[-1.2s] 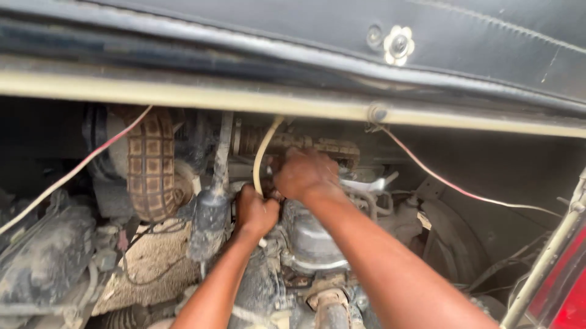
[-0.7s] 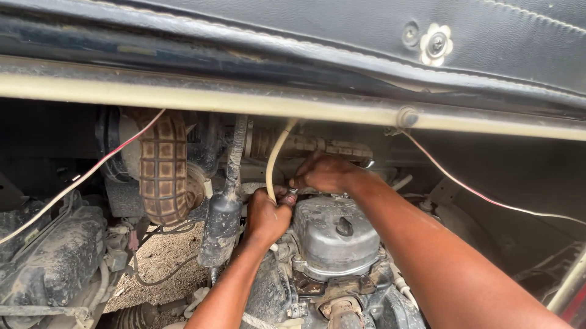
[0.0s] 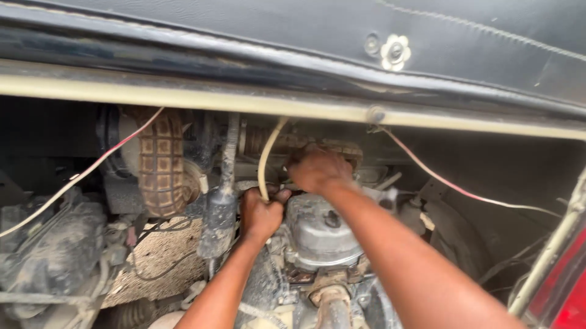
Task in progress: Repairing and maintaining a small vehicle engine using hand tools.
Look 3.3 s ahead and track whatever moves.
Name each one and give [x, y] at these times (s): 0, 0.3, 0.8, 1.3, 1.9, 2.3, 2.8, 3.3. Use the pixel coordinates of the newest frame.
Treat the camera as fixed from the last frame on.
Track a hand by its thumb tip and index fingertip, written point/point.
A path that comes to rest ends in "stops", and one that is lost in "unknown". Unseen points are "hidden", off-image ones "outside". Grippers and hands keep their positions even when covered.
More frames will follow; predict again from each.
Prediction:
silver ring wrench: [359, 190] [333, 163] [337, 167] [340, 170] [345, 217] [332, 179] [347, 185] [345, 195]
right hand: [290, 169]/[294, 164] [284, 180]/[280, 181] [284, 180]/[293, 181] [282, 182]/[282, 181] [285, 180]/[296, 174] [282, 183]/[284, 184] [283, 190]/[286, 183] [279, 184]/[291, 181]

